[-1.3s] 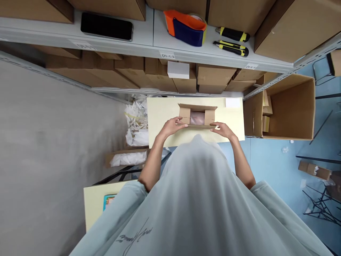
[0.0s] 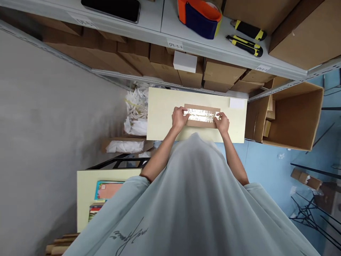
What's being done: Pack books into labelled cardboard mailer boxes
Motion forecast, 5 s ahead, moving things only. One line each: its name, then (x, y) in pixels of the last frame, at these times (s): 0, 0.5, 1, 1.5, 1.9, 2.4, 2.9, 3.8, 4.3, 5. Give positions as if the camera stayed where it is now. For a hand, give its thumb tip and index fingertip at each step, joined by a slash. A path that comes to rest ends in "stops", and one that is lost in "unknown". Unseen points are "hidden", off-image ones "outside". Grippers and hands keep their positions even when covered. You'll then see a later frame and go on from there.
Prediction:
orange and blue tape dispenser: (199, 16) (199, 16) (197, 11) (199, 90) (203, 113) (200, 123) (200, 125) (206, 115) (205, 115) (232, 118)
left hand: (188, 114)/(188, 110) (189, 94)/(191, 90) (196, 40)/(202, 26) (191, 106)/(192, 101) (197, 126)/(197, 122) (196, 111)/(195, 109) (193, 113)/(193, 115) (176, 110)/(175, 112) (186, 112)/(180, 111) (186, 113)/(183, 114)
right hand: (216, 117)/(216, 115) (214, 94)/(215, 91) (203, 25)/(202, 15) (193, 99)/(195, 93) (197, 122)/(196, 117) (198, 132)/(198, 124) (200, 135)/(201, 130) (203, 121)/(208, 119) (202, 121)/(208, 120) (231, 120)/(238, 123)

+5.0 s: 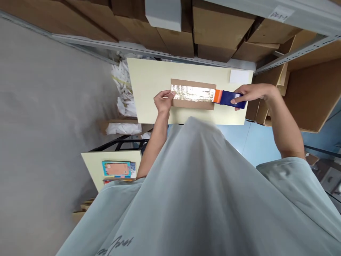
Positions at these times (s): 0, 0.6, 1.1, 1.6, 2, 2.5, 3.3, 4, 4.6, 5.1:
brown cardboard mailer box: (193, 95) (192, 94) (192, 95) (192, 95) (186, 95) (172, 99) (193, 95) (193, 96) (194, 93) (191, 93)
orange and blue tape dispenser: (230, 99) (235, 100) (230, 101) (227, 102) (226, 65) outside outside stops
left hand: (175, 92)/(171, 93) (175, 92)/(171, 93) (173, 94)/(172, 92) (173, 94)/(171, 92) (198, 80)/(202, 70) outside (186, 92)/(178, 87) (172, 93)/(173, 88) (176, 110)/(176, 102) (173, 106)/(170, 97)
right hand: (227, 102)/(237, 105) (235, 103)/(239, 102) (230, 107)/(233, 107) (223, 105)/(224, 102) (226, 79)/(230, 73) outside (204, 94)/(218, 91) (210, 99)/(214, 95) (208, 111)/(212, 106) (199, 109)/(209, 104)

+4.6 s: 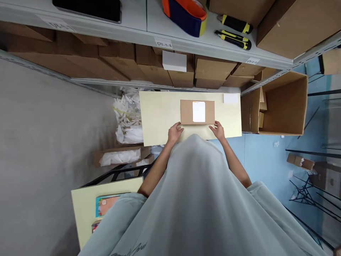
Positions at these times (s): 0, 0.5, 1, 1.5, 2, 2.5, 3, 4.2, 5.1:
orange and blue tape dispenser: (185, 14) (185, 14) (182, 7) (182, 19) (211, 115) (219, 130) (227, 135) (239, 139) (226, 123)
left hand: (183, 129)/(181, 122) (181, 125)/(176, 118) (178, 63)/(180, 49) (174, 93)/(174, 84) (213, 125)/(211, 126) (216, 131)/(210, 126) (226, 136)/(222, 136) (230, 159)/(237, 159) (202, 133)/(201, 135)
right hand: (210, 126)/(212, 122) (203, 125)/(210, 120) (187, 21)/(194, 2) (185, 38)/(187, 33) (213, 121)/(206, 122) (224, 138)/(222, 135) (231, 142)/(229, 138) (238, 143)/(238, 139) (228, 128)/(229, 125)

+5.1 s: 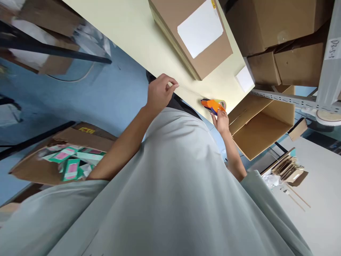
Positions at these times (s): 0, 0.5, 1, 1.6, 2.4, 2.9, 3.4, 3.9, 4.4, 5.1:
brown cardboard mailer box: (192, 30) (192, 30) (195, 24) (197, 33) (199, 42) (177, 57) (184, 58) (182, 57) (180, 58) (165, 38)
orange and blue tape dispenser: (213, 107) (212, 97) (210, 102) (190, 99) (210, 78) (178, 91) (192, 109) (233, 94) (212, 79) (181, 92)
left hand: (179, 83)/(175, 86) (188, 60)/(183, 64) (196, 60)/(189, 51) (184, 62)/(172, 47) (179, 66)/(172, 49) (155, 18)/(155, 21) (166, 31)/(161, 27) (167, 32)/(163, 28) (164, 21)/(164, 17) (181, 77)/(180, 73)
right hand: (210, 112)/(213, 111) (209, 103)/(213, 101) (207, 106)/(209, 106) (186, 108)/(188, 104) (209, 84)/(207, 87) (180, 100)/(174, 94) (193, 115)/(191, 109) (231, 101)/(228, 106) (213, 89)/(210, 84) (183, 100)/(175, 95)

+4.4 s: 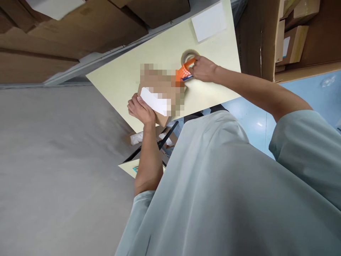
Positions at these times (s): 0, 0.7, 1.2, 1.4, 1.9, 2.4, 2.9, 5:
brown cardboard mailer box: (161, 95) (145, 104) (146, 103) (145, 102) (132, 108) (117, 125) (113, 118) (143, 97)
orange and blue tape dispenser: (187, 68) (185, 106) (187, 75) (185, 77) (162, 49) hidden hidden hidden
left hand: (136, 98)/(137, 94) (173, 102)/(172, 100) (178, 99)/(172, 99) (175, 97)/(174, 98) (168, 95)/(164, 90) unknown
right hand: (197, 73)/(193, 71) (191, 110)/(188, 110) (195, 82)/(193, 82) (187, 87)/(189, 83) (158, 60)/(164, 45) unknown

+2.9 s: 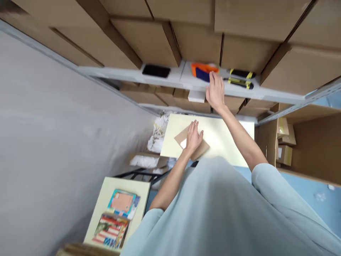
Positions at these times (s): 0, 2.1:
brown cardboard mailer box: (192, 143) (201, 140)
left hand: (201, 132)/(199, 122) (191, 134)/(189, 133)
right hand: (205, 88)/(207, 76) (216, 143)/(215, 142)

